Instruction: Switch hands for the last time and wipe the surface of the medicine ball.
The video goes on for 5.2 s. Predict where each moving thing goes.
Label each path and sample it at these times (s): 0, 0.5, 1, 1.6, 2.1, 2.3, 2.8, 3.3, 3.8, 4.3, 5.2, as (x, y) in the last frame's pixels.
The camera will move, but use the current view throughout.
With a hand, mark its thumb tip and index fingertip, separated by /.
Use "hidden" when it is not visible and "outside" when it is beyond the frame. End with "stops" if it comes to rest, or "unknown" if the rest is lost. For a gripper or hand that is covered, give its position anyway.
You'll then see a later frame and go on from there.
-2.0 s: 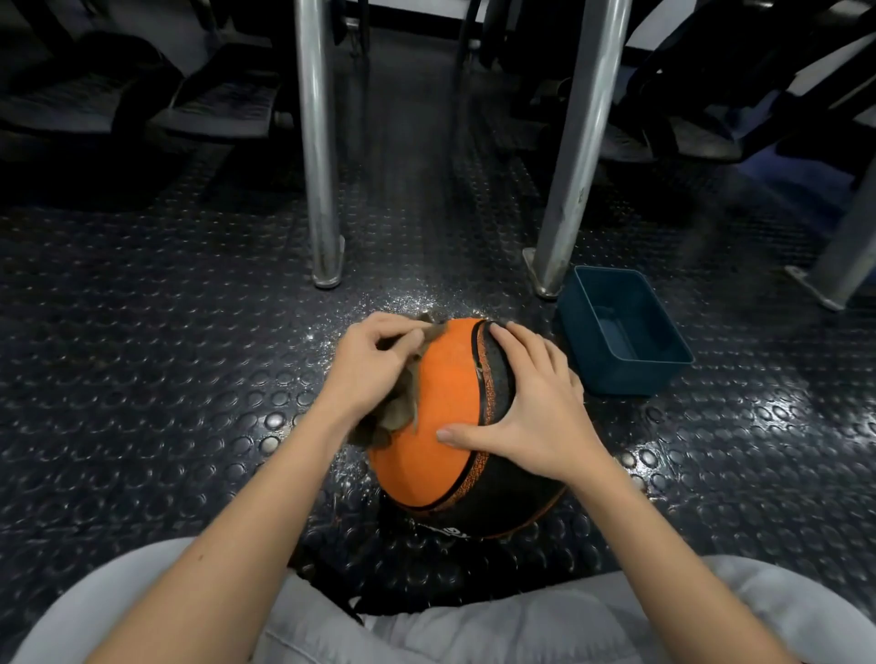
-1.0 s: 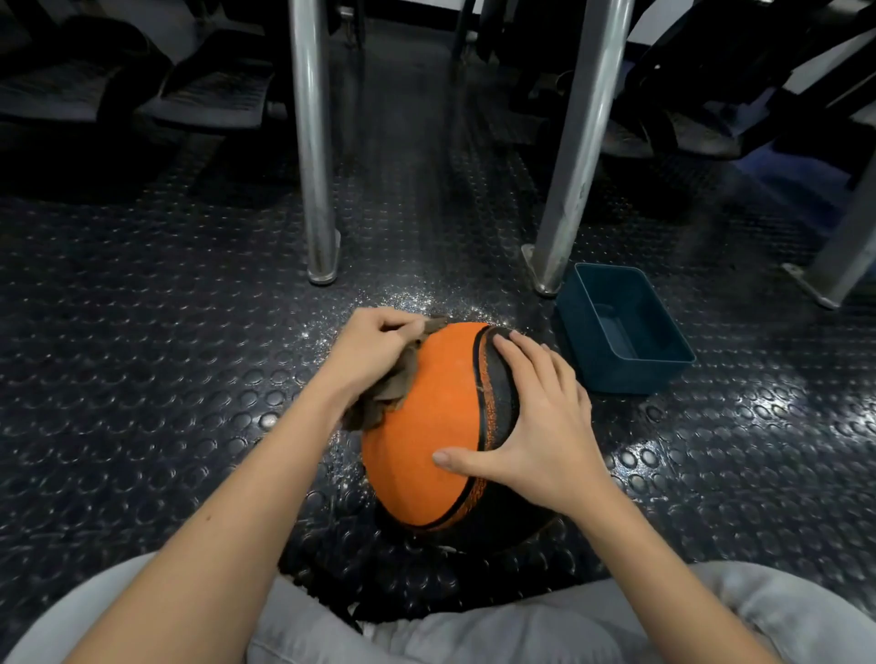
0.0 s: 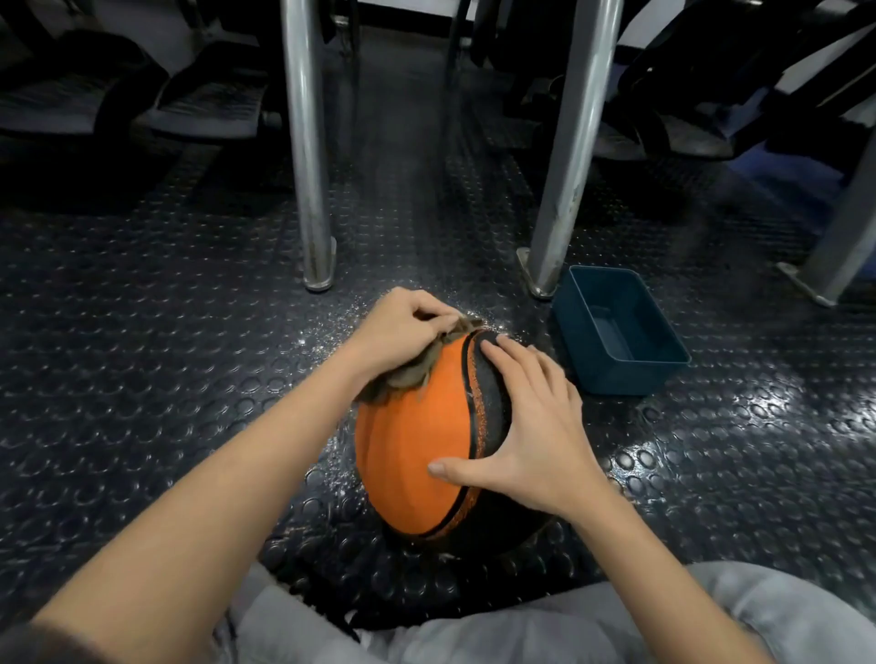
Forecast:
orange and black medicine ball: (463, 442) (463, 440) (470, 431) (469, 428) (470, 425) (469, 428) (470, 425) (465, 422) (475, 418) (474, 413) (486, 409)
olive-brown rag: (413, 364) (406, 387) (432, 368) (428, 359) (451, 412) (429, 351) (443, 419) (385, 350) (448, 382) (379, 436) (420, 423)
left hand: (453, 318)/(468, 318) (448, 342)/(465, 339) (463, 315)/(475, 315) (444, 301)/(456, 304) (471, 373)/(478, 371) (445, 297)/(453, 299) (479, 397)/(491, 388) (402, 309)/(416, 320) (452, 320)/(461, 320) (357, 409)/(379, 391) (382, 370)/(386, 357)
right hand: (429, 470)/(478, 334) (428, 462)/(477, 331) (439, 436)/(489, 318) (462, 452)/(481, 314) (463, 447)/(484, 314) (462, 447)/(476, 313) (458, 446)/(477, 312) (461, 443)/(480, 312) (473, 424)/(502, 309) (469, 405)/(503, 303) (490, 395)/(520, 305)

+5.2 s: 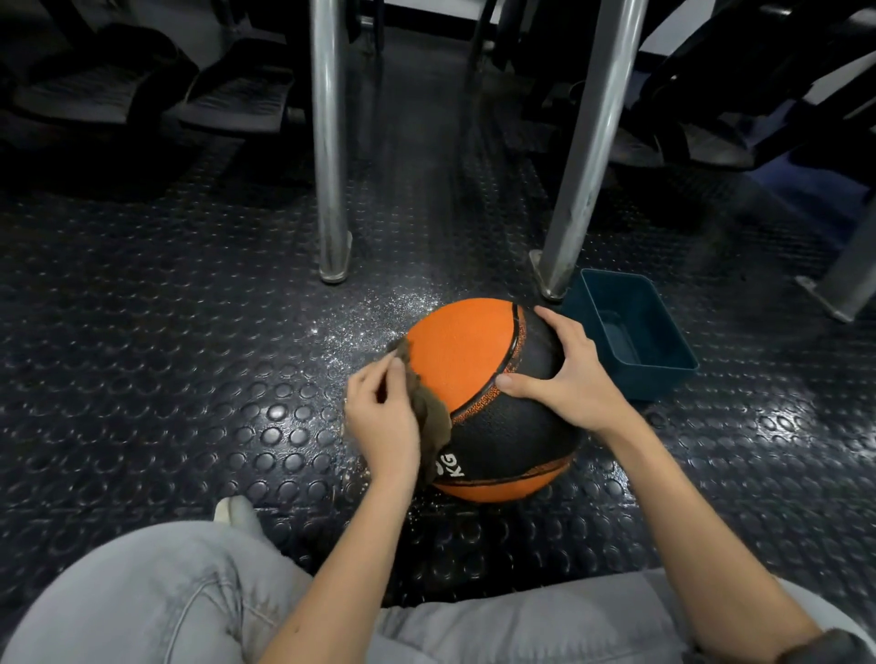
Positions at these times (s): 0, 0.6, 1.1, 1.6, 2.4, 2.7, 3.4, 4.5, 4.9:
orange and black medicine ball: (489, 401) (466, 405) (462, 415) (459, 407) (469, 410) (466, 416) (469, 414) (461, 403) (462, 408)
olive-brown rag: (424, 412) (369, 413) (470, 387) (405, 329) (376, 374) (437, 379) (488, 371) (512, 323) (476, 378)
left hand: (390, 359)/(394, 347) (359, 367)/(371, 368) (500, 302)/(504, 306) (437, 295)/(448, 302) (391, 325)/(404, 327) (445, 320)/(452, 320) (468, 373)/(448, 293) (468, 431)/(443, 300) (463, 433)/(454, 306)
right hand: (494, 386)/(528, 302) (455, 402)/(497, 301) (459, 450)/(496, 309) (457, 455)/(487, 310) (471, 456)/(494, 312) (473, 457)/(490, 311) (477, 378)/(478, 318) (480, 280)/(481, 276) (456, 365)/(454, 354)

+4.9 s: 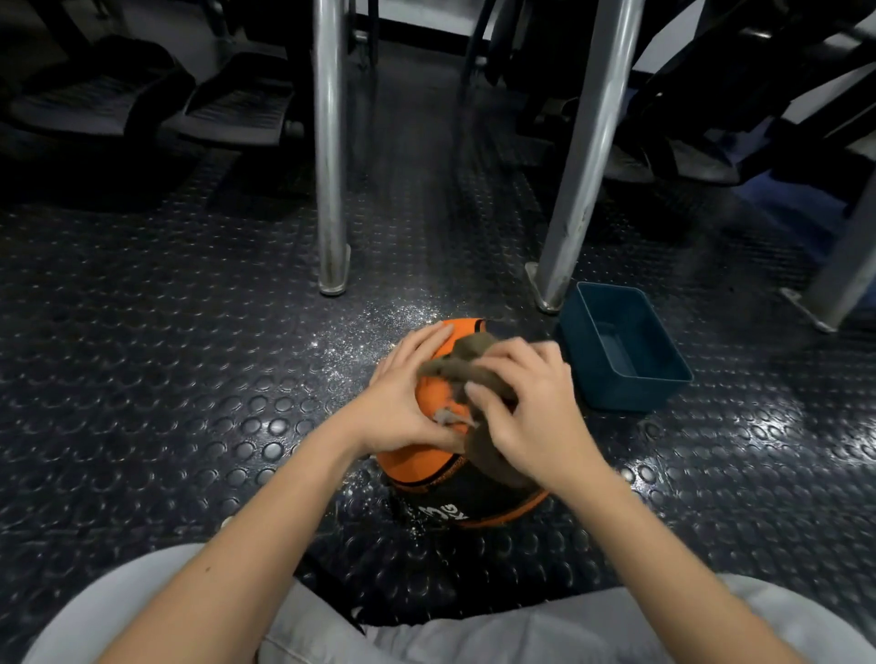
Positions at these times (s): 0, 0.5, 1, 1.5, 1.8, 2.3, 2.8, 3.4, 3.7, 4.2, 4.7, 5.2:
orange and black medicine ball: (471, 424) (469, 421) (468, 405) (460, 399) (457, 393) (463, 375) (458, 381) (440, 389) (441, 412) (453, 418) stops
olive-brown rag: (485, 394) (519, 331) (510, 376) (470, 399) (479, 370) (471, 437) (513, 355) (515, 421) (490, 382) (516, 372) (520, 330) (537, 355)
left hand: (473, 449)/(461, 323) (475, 444)/(448, 320) (475, 409)/(444, 306) (456, 374)/(424, 300) (449, 371)/(428, 296) (463, 426)/(467, 313) (467, 442)/(469, 321) (442, 303)/(411, 289) (463, 369)/(381, 296) (489, 401)/(400, 286) (491, 412)/(390, 287) (496, 406)/(436, 304)
right hand: (465, 382)/(462, 370) (487, 297)/(482, 300) (511, 332)/(510, 324) (465, 416)/(469, 391) (482, 336)/(485, 325) (473, 439)/(475, 413) (521, 315)/(524, 300) (533, 395)/(538, 377) (493, 344)/(494, 327) (514, 331)/(507, 317) (509, 274)/(501, 257) (524, 320)/(510, 312)

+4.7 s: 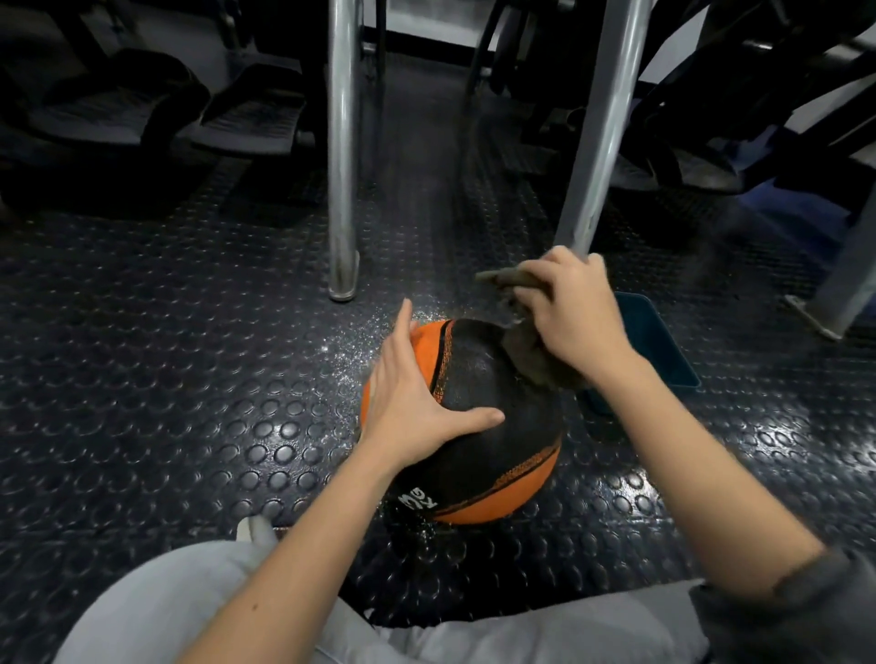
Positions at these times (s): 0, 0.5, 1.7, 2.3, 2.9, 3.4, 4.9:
orange and black medicine ball: (463, 420) (464, 420) (462, 411) (459, 407) (453, 405) (450, 399) (447, 392)
olive-brown rag: (531, 335) (547, 360) (545, 368) (545, 372) (537, 444) (531, 398) (486, 385)
left hand: (504, 416)/(405, 293) (509, 409)/(450, 309) (482, 394)/(440, 317) (481, 379)/(434, 311) (469, 367)/(417, 308) (472, 354)/(416, 304) (462, 336)/(407, 297)
right hand: (520, 280)/(513, 264) (534, 325)/(520, 317) (525, 341)/(510, 326) (537, 348)/(531, 338) (548, 413)/(547, 399) (550, 360)/(546, 342) (500, 349)/(500, 337)

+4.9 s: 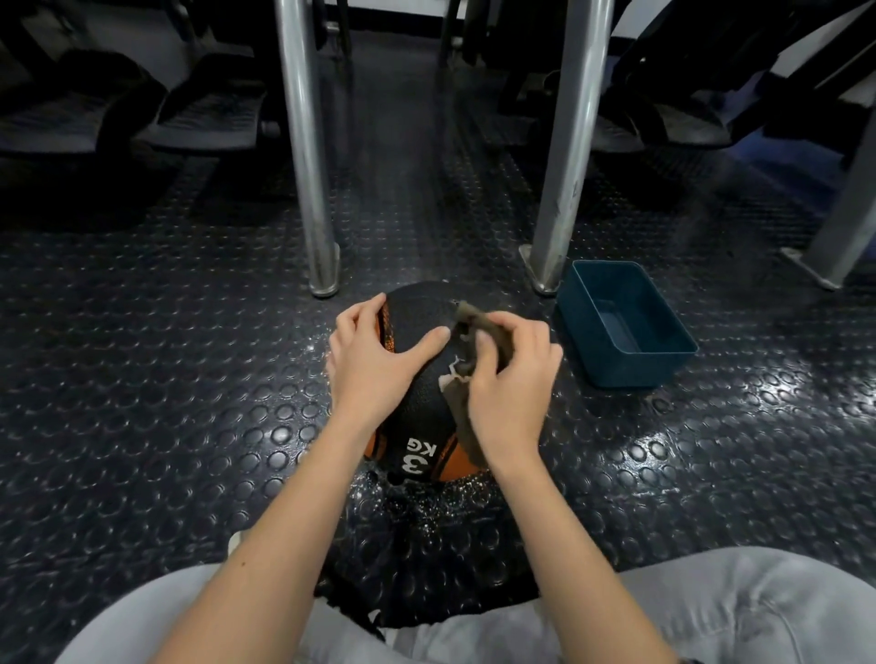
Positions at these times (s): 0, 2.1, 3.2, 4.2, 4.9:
orange and black medicine ball: (434, 383) (452, 397) (458, 398) (464, 402) (466, 398)
olive-brown rag: (472, 372) (557, 389) (559, 377) (512, 356) (525, 352)
left hand: (443, 324)/(384, 287) (485, 363)/(421, 301) (492, 405)/(437, 298) (498, 409)/(427, 295) (496, 393)/(431, 293)
right hand: (484, 333)/(483, 321) (552, 372)/(546, 365) (547, 319)/(541, 310) (490, 330)/(476, 330) (516, 295)/(504, 285)

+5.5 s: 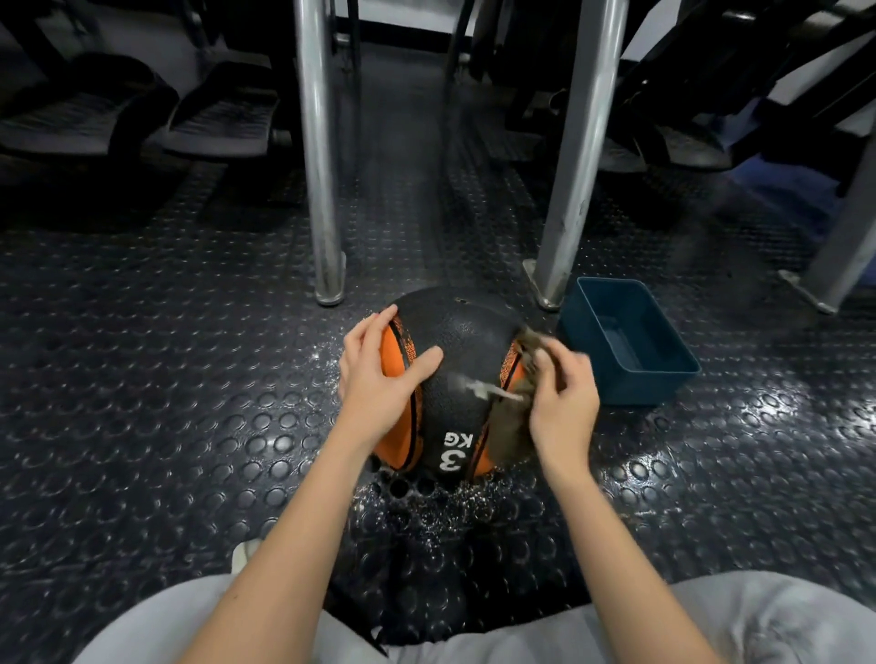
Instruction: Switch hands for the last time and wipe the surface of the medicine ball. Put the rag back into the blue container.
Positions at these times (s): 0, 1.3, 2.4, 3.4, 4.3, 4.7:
orange and black medicine ball: (445, 386) (454, 384) (471, 386) stops
olive-brown rag: (517, 401) (499, 362) (556, 378) (602, 399) (671, 341) (658, 318)
left hand: (443, 351)/(405, 302) (461, 401)/(417, 331) (492, 398)/(469, 323) (604, 455)/(578, 398) (645, 313)/(645, 291) (641, 351)/(630, 302)
right hand: (543, 357)/(535, 343) (501, 341)/(505, 294) (575, 362)/(571, 328) (602, 404)/(628, 358) (707, 327)/(717, 301) (660, 332)/(673, 313)

